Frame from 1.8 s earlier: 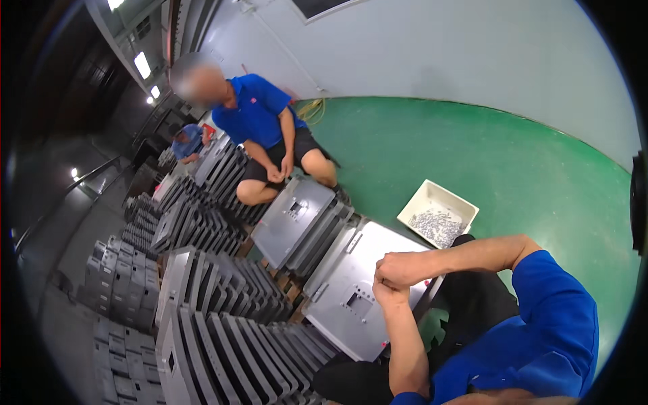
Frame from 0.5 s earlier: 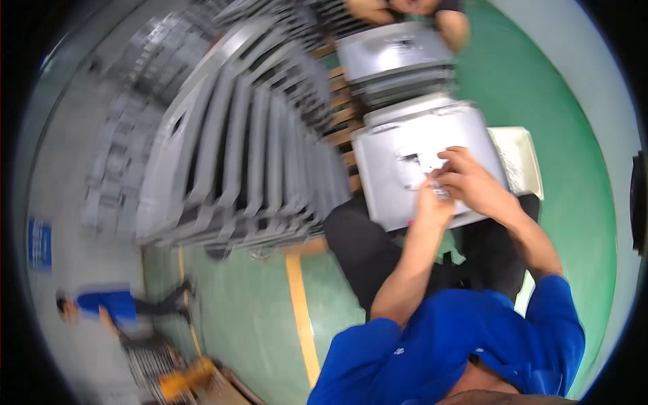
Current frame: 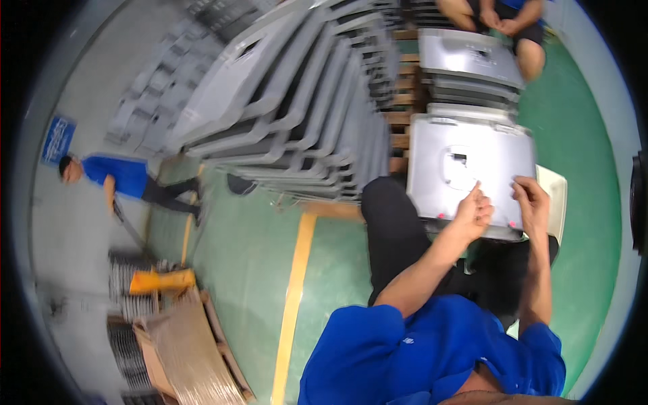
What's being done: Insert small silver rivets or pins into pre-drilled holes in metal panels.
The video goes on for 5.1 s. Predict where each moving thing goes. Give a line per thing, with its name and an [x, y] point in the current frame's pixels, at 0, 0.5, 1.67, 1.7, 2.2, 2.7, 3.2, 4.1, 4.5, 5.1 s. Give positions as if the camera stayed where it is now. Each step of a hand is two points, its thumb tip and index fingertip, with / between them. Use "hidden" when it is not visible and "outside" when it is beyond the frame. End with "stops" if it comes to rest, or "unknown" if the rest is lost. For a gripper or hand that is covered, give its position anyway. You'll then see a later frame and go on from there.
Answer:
handful of small silver rivets: [477, 208] [476, 221] [474, 216] [473, 215] [467, 190] [457, 196] [460, 196] stops
left hand: [478, 184]/[473, 200] [475, 192]/[471, 210] [474, 192]/[473, 206] [474, 190]/[473, 203] [462, 168]/[466, 180] [451, 175]/[455, 184] [455, 176]/[457, 187] [454, 175]/[456, 186] [454, 174]/[457, 183] [456, 173]/[472, 168]
right hand: [517, 187]/[515, 182] [510, 220]/[507, 216] [515, 194]/[511, 191] [516, 192]/[513, 189] [517, 159]/[515, 158] [508, 132]/[509, 132] [505, 132]/[506, 129] [504, 133]/[504, 131] [504, 132]/[504, 130] [473, 188]/[469, 175]

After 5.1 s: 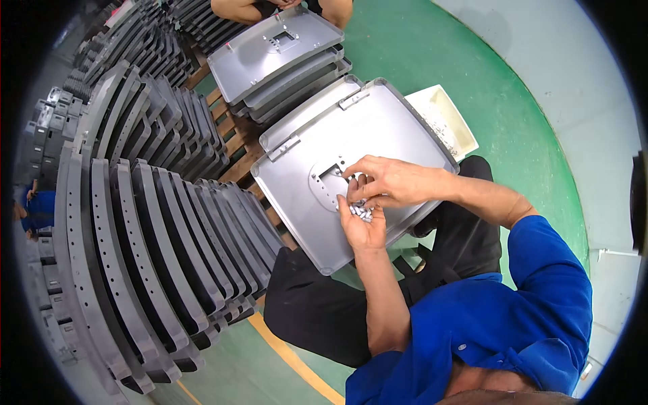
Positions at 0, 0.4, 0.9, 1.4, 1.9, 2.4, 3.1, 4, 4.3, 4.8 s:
handful of small silver rivets: [361, 212] [363, 213] [359, 210] [365, 215] [365, 213] [364, 213] [364, 213] [371, 241] [385, 248] [372, 289]
left hand: [339, 197]/[352, 176] [339, 198]/[356, 181] [337, 197]/[352, 192] [342, 193]/[354, 208] [341, 193]/[355, 205] unknown
right hand: [373, 208]/[358, 198] [370, 217]/[361, 205] [369, 211]/[363, 204] [387, 103]/[385, 102] [364, 95]/[363, 91] [362, 95]/[360, 92] [361, 97]/[358, 93] [446, 147]/[442, 144] [441, 145]/[438, 141] [439, 148]/[435, 144]

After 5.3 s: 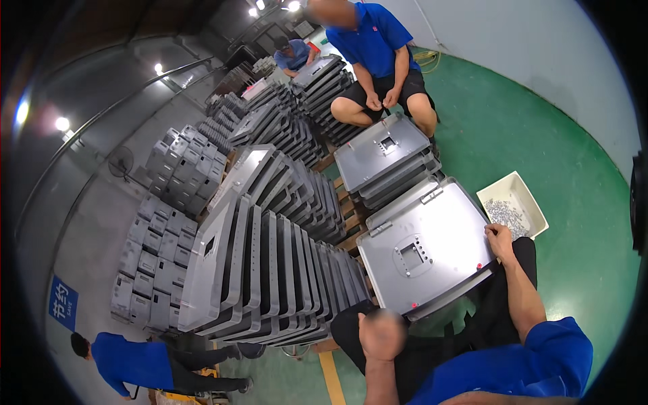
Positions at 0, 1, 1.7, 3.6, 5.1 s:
grey metal panel with hinges: [207, 263] [207, 263] [207, 263] [207, 263] [205, 276]
left hand: [359, 314]/[374, 335] [264, 362]/[275, 358] [179, 355]/[198, 355] [184, 324]/[194, 332] [176, 336]/[186, 347]
right hand: [489, 231]/[488, 228] [486, 234]/[485, 231] [486, 234]/[485, 232] [481, 237]/[479, 235] [211, 260]/[226, 255]

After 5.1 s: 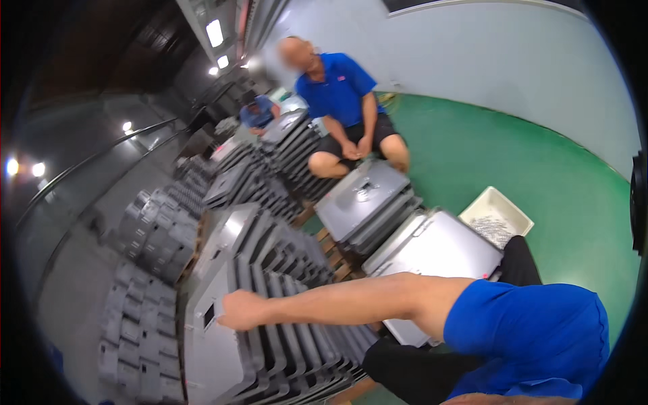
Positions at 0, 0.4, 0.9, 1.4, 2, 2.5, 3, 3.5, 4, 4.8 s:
grey metal panel with hinges: [215, 339] [200, 336] [250, 303] [424, 250] [442, 269] [441, 270] [440, 269] [436, 273] [438, 269] [446, 265]
left hand: [185, 404]/outside [152, 395]/[162, 402] [167, 392]/[181, 402] [387, 345]/[390, 356] [420, 351]/[425, 356] [425, 352]/[429, 356] [428, 351]/[430, 355] [424, 353]/[425, 355] [422, 349]/[424, 353] [388, 349]/[402, 347]
right hand: [222, 321]/[236, 314] [221, 297]/[230, 294] [291, 247]/[277, 238] [466, 214]/[449, 193] [473, 246]/[459, 230] [474, 251]/[461, 235] [475, 254]/[462, 238] [471, 258]/[459, 242] [473, 256]/[461, 239] [474, 231]/[470, 218]

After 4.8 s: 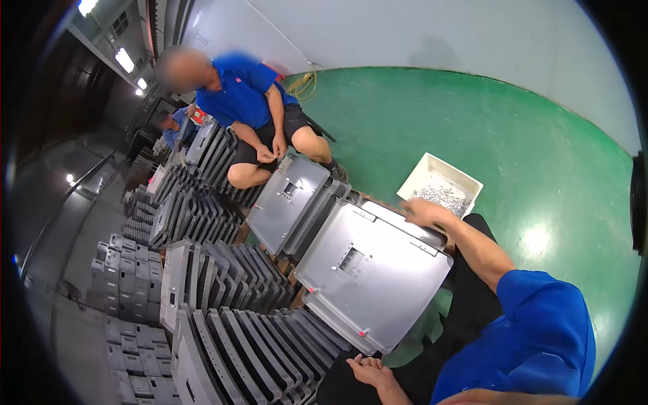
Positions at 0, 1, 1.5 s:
left hand: [345, 361]/[360, 355] [345, 321]/[354, 323] [365, 315]/[368, 308]
right hand: [406, 221]/[400, 205] [328, 300]/[317, 294] [384, 333]/[371, 332]

